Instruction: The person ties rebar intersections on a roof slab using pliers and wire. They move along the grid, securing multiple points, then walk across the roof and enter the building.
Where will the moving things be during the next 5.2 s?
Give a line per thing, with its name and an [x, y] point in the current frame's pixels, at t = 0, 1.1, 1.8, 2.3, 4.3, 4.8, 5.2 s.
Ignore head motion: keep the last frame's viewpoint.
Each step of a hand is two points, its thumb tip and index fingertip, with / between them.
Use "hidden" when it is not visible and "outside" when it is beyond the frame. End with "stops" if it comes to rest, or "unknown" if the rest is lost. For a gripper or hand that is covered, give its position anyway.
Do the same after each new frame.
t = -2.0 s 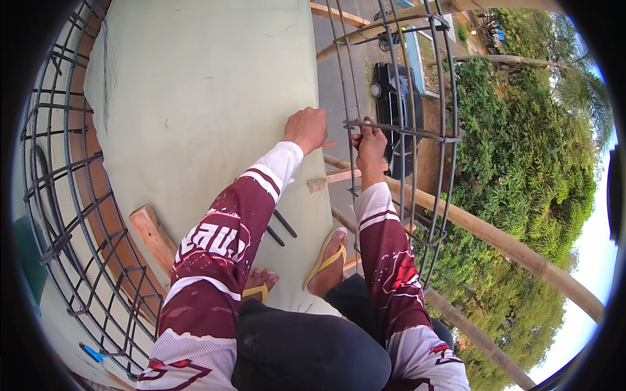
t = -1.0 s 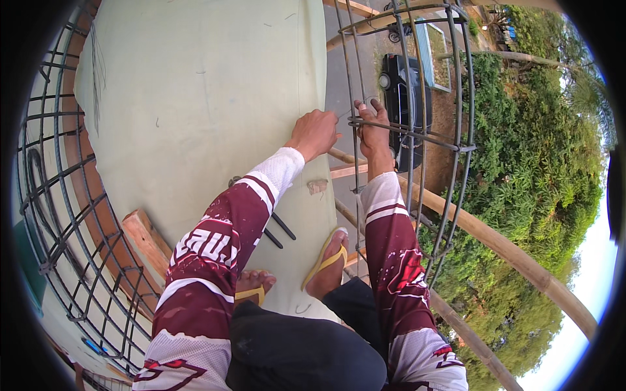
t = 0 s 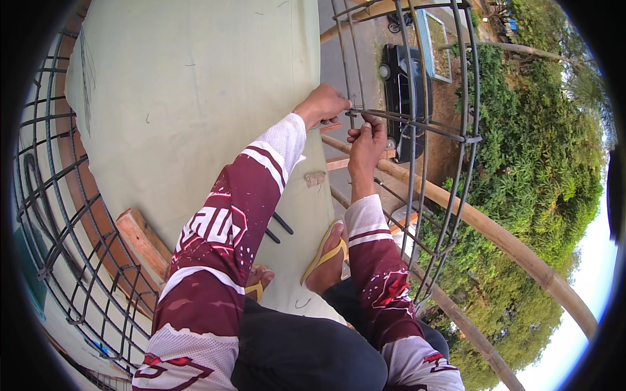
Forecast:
left hand: [350, 106]/[344, 107] [339, 104]/[336, 104] [343, 120]/[343, 108] [349, 120]/[343, 110] [339, 116]/[338, 113] [344, 116]/[340, 111] [339, 113]/[340, 109]
right hand: [369, 121]/[369, 113] [342, 131]/[339, 128] [364, 143]/[364, 139] [370, 124]/[371, 121] [355, 125]/[344, 132] [359, 123]/[354, 123] [360, 116]/[357, 117]

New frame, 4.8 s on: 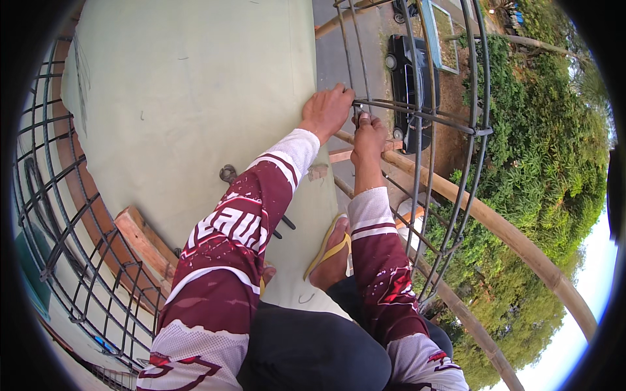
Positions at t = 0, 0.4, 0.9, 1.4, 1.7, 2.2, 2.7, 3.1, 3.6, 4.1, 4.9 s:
thin piece of tie wire: [358, 107] [358, 104] [360, 102] [367, 92] [374, 94] [363, 102] [368, 103] [371, 103] [362, 103] stops
left hand: [347, 106]/[343, 101] [341, 104]/[343, 99] [337, 95]/[337, 96] [369, 48]/[368, 50] [373, 51]/[375, 51] [345, 96]/[355, 84] [369, 94]/[363, 91] [361, 92]/[367, 86] [344, 103]/[358, 99] [345, 104]/[359, 101] [343, 96]/[351, 98]
right hand: [363, 113]/[358, 114] [364, 106]/[361, 107] [373, 96]/[368, 101] [374, 102]/[367, 106] [372, 105]/[364, 111] [375, 110]/[366, 116] [368, 110]/[366, 112] [370, 107]/[374, 105] [373, 100]/[374, 107] [365, 124]/[375, 107] [362, 112]/[365, 100]

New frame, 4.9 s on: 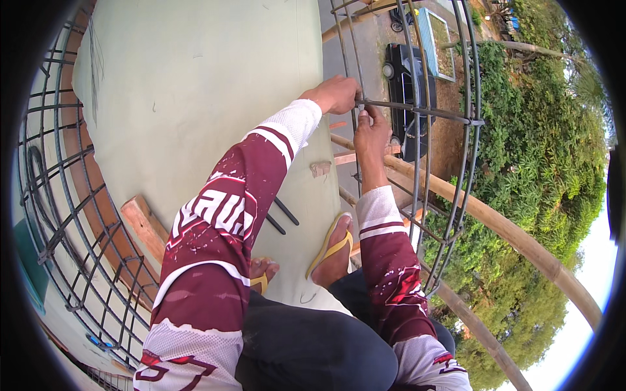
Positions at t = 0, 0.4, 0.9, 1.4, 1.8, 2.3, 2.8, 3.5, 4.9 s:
left hand: [346, 98]/[353, 100] [350, 97]/[353, 99] [353, 96]/[353, 97] [352, 93]/[353, 93] [358, 94]/[358, 95] [355, 98]/[360, 101] [357, 96]/[358, 100] [362, 94]/[360, 96] [332, 83]/[338, 83]
right hand: [364, 113]/[366, 102] [363, 114]/[368, 104] [357, 125]/[357, 118] [365, 125]/[369, 122] [361, 119]/[364, 119] [362, 117]/[361, 115] [366, 115]/[361, 114] [374, 90]/[365, 102] [363, 124]/[361, 118]

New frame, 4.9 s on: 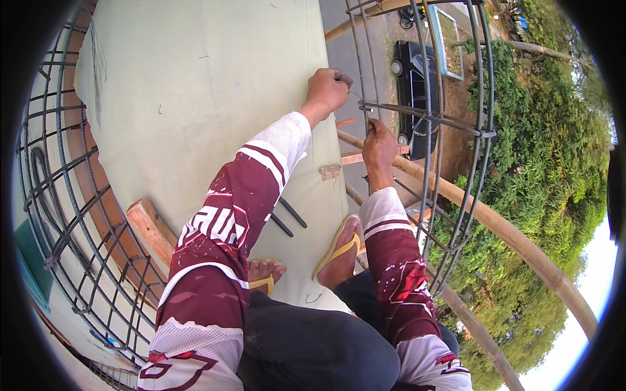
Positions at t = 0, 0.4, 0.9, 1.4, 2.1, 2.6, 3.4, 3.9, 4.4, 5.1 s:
left hand: [342, 85]/[348, 84] [340, 86]/[348, 84] [341, 86]/[349, 86] [341, 87]/[349, 87] [341, 92]/[350, 91] [339, 100]/[349, 100] [338, 101]/[346, 100] [336, 100]/[346, 99] [337, 99]/[348, 100] [331, 109]/[340, 109]
right hand: [373, 127]/[371, 120] [364, 128]/[355, 119] [357, 131]/[363, 118] [347, 125]/[353, 113] [369, 106]/[365, 93] [377, 107]/[371, 97] [376, 125]/[376, 118] [367, 102]/[363, 92] [373, 98]/[368, 100] [370, 97]/[365, 100]

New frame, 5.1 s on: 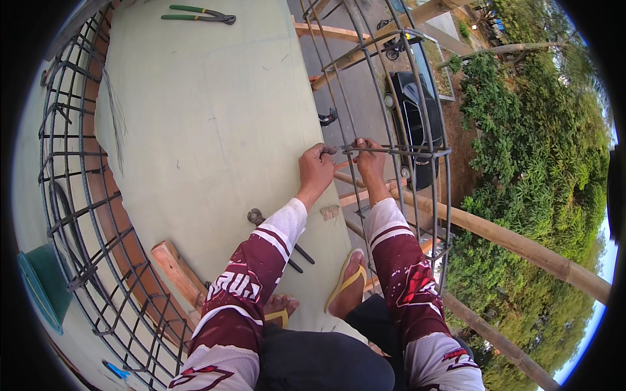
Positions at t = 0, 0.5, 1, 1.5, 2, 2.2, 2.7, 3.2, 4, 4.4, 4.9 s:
thin piece of tie wire: [346, 150] [345, 154] [347, 159] [346, 161] [333, 166] [337, 164] [347, 164] [346, 159] [349, 165] stops
left hand: [326, 156]/[333, 155] [320, 163]/[331, 163] [324, 182]/[334, 176] [335, 203]/[335, 199] [350, 216]/[349, 214] [350, 217]/[350, 214] [326, 194]/[334, 184] [325, 191]/[331, 187] [336, 206]/[344, 207] [344, 212]/[351, 213] [345, 223]/[351, 222]
right hand: [360, 139]/[355, 143] [363, 148]/[357, 149] [358, 156]/[351, 158] [355, 161]/[353, 160] [340, 162]/[340, 159] [341, 163]/[342, 159] [363, 156]/[359, 157] [360, 146]/[360, 143] [358, 155]/[357, 150] [359, 156]/[360, 155] [358, 152]/[355, 155]

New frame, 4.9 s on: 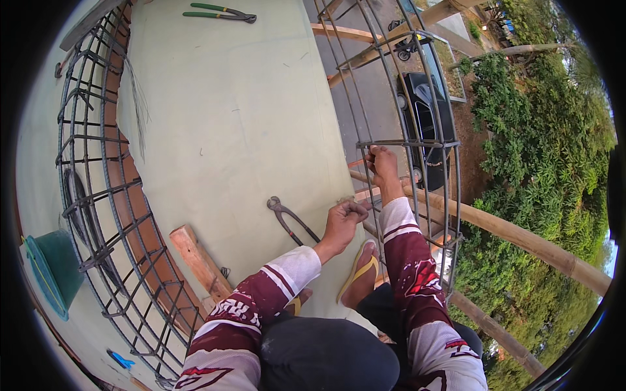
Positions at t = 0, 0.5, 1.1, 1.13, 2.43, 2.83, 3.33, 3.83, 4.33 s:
black-handled steel pliers: [291, 222] [291, 222] [291, 222] [291, 222] [318, 220] [375, 194] [371, 194] [369, 194] [369, 185]
thin piece of tie wire: [365, 160] [368, 156] [362, 154] [368, 154] [363, 146] stops
left hand: [360, 213]/[366, 212] [374, 202]/[375, 201] [405, 192]/[407, 176] [406, 193]/[408, 174] [246, 183]/[242, 167] [261, 183]/[252, 166] stops
right hand: [372, 146]/[370, 149] [366, 151]/[363, 150] [368, 162]/[364, 164] [371, 162]/[367, 164] [317, 243]/[322, 230] [370, 211]/[373, 196] [368, 210]/[372, 188] [365, 209]/[370, 185] [367, 198]/[371, 176]

